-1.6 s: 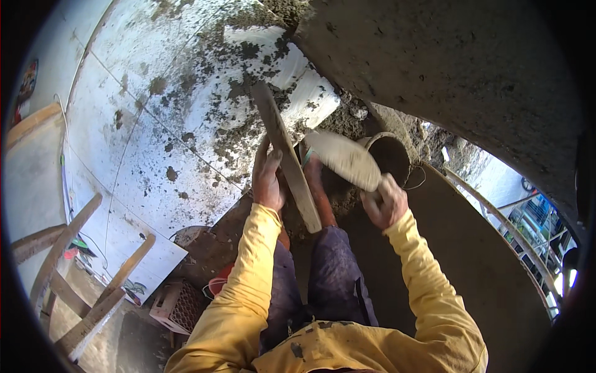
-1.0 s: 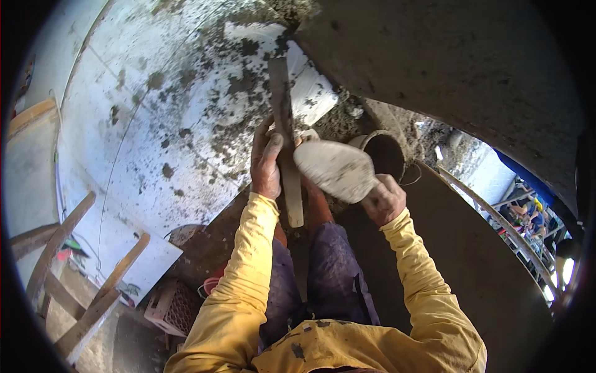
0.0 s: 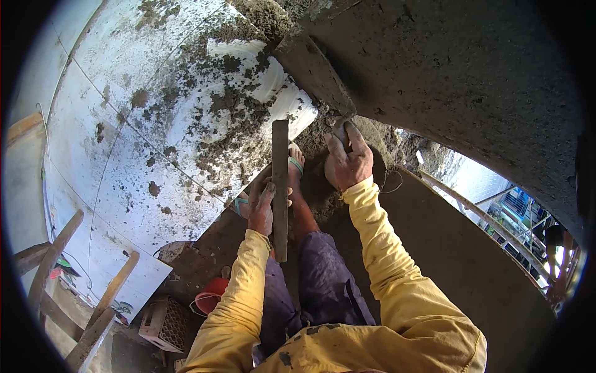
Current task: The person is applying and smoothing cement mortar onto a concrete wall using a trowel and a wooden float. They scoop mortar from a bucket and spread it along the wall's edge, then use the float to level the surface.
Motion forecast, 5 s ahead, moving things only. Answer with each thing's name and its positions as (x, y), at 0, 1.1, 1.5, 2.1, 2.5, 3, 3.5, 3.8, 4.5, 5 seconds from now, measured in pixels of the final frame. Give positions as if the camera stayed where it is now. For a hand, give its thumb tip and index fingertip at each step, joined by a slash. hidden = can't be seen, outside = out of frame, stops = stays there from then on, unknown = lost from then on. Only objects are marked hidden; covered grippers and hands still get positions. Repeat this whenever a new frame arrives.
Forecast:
wooden plastering float: (280, 189) (273, 205) (268, 212) (267, 217) (257, 222) (248, 224) (245, 226) (238, 228) (254, 208) (302, 166)
metal mason's trowel: (322, 82) (376, 137) (338, 143) (310, 135) (303, 130) (311, 115) (326, 124) (300, 197) (357, 148) (366, 124)
left hand: (270, 185)/(270, 169) (261, 199)/(263, 185) (258, 206)/(259, 193) (257, 215)/(258, 203) (245, 219)/(247, 205) (232, 223)/(244, 217) (225, 225)/(240, 217) (223, 230)/(227, 213) (238, 207)/(241, 193) (294, 165)/(284, 147)
right hand: (329, 140)/(340, 127) (373, 182)/(381, 168) (333, 178)/(344, 171) (306, 154)/(304, 151) (301, 155)/(304, 157) (316, 136)/(320, 133) (328, 155)/(341, 142) (342, 228)/(341, 208) (350, 193)/(365, 183) (361, 171)/(372, 162)

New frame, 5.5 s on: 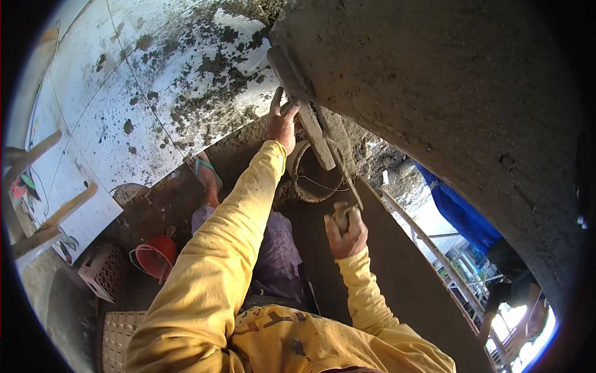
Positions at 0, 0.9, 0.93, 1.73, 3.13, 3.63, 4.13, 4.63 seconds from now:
wooden plastering float: (303, 107) (358, 175) (357, 175) (341, 153) (306, 77) (333, 80) (463, 205) (133, 191)
metal mason's trowel: (348, 182) (339, 243) (339, 243) (329, 230) (319, 228) (318, 229) (310, 242) (238, 155)
left hand: (295, 104)/(279, 88) (358, 185)/(335, 152) (355, 183)/(332, 150) (337, 148)/(322, 128) (305, 81)/(289, 56) (337, 100)/(309, 58) (434, 257)/(430, 170) (131, 197)/(114, 177)
right hand: (328, 219)/(338, 210) (325, 257)/(336, 249) (325, 257)/(335, 250) (319, 256)/(327, 250) (312, 254)/(319, 250) (309, 254)/(318, 250) (302, 251)/(315, 245) (244, 177)/(249, 170)

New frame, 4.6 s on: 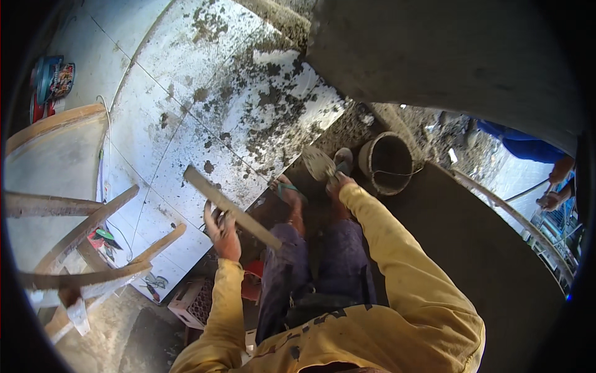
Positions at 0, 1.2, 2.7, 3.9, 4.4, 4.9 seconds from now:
wooden plastering float: (232, 208) (229, 224) (221, 193) (406, 97) (370, 79) (402, 98)
metal mason's trowel: (319, 166) (315, 94) (371, 171) (413, 206) (417, 204) (418, 198)
left hand: (231, 213)/(211, 199) (219, 229)/(208, 217) (214, 196)/(202, 178) (394, 86)/(364, 67) (352, 63)/(336, 54) (381, 88)/(360, 75)
right hand: (329, 184)/(332, 177) (316, 122)/(320, 118) (384, 228)/(393, 219) (419, 238)/(424, 233) (421, 238)/(427, 232) (424, 231)/(432, 226)

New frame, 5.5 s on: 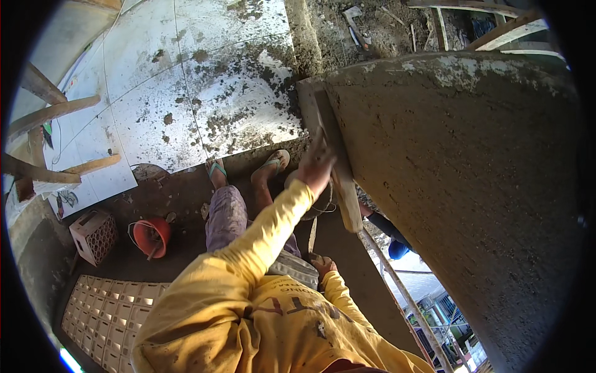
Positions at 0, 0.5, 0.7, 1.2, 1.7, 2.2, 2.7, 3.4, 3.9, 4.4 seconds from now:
wooden plastering float: (338, 159) (321, 131) (338, 158) (307, 165) (326, 129) (359, 156) (341, 138) (333, 139) (365, 157) (342, 138)
metal mason's trowel: (313, 237) (323, 224) (319, 233) (315, 220) (303, 227) (312, 244) (303, 229) (307, 222) (299, 229) (299, 221)
left hand: (333, 154)/(320, 127) (315, 120)/(308, 107) (333, 153)/(323, 126) (303, 157)/(293, 142) (320, 119)/(310, 105) (353, 168)/(337, 130) (342, 136)/(326, 110) (328, 128)/(318, 113) (355, 166)/(344, 125) (338, 141)/(326, 109)
right hand: (311, 260)/(321, 258) (320, 251)/(324, 252) (317, 257)/(326, 255) (313, 239)/(321, 238) (303, 252)/(309, 250) (302, 253)/(311, 246) (302, 247)/(308, 247) (303, 249)/(305, 246) (297, 249)/(299, 242) (293, 252)/(293, 245)

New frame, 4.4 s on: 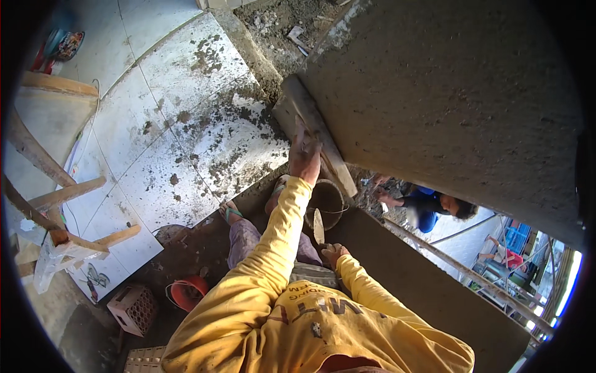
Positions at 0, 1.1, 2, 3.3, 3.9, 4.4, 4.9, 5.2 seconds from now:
wooden plastering float: (319, 135) (327, 145) (311, 146) (319, 157) (298, 138) (348, 159) (275, 198) (267, 194)
metal mason's trowel: (319, 228) (322, 243) (320, 245) (316, 241) (320, 234) (320, 251) (328, 232) (258, 260)
left hand: (317, 139)/(297, 118) (324, 148)/(303, 125) (303, 139)/(291, 124) (315, 154)/(300, 140) (288, 126)/(284, 122) (345, 164)/(322, 140) (268, 183)/(275, 169) (256, 188)/(271, 180)
right hand: (323, 257)/(321, 253) (323, 272)/(322, 266) (322, 266)/(320, 262) (318, 264)/(321, 261) (322, 260)/(323, 258) (320, 270)/(318, 264) (324, 273)/(336, 261) (295, 290)/(299, 273)

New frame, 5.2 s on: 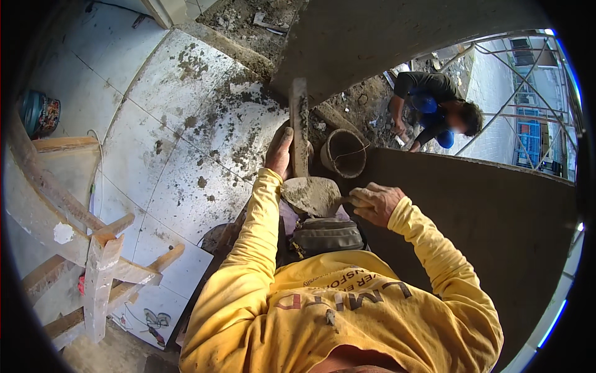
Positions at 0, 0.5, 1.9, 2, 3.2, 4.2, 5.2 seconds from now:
wooden plastering float: (300, 135) (287, 155) (239, 207) (241, 208) (256, 194) (252, 191) (308, 116)
metal mason's trowel: (316, 197) (318, 156) (317, 108) (317, 107) (320, 108) (339, 122) (387, 135)
left hand: (289, 130)/(298, 124) (278, 145)/(283, 131) (228, 205)/(240, 205) (229, 204)/(241, 204) (245, 194)/(255, 188) (239, 191)/(249, 182) (301, 108)/(292, 103)
right hand: (360, 210)/(356, 193) (366, 181)/(364, 159) (321, 134)/(328, 128) (321, 133)/(329, 127) (325, 135)/(331, 128) (341, 149)/(348, 142) (384, 168)/(388, 162)

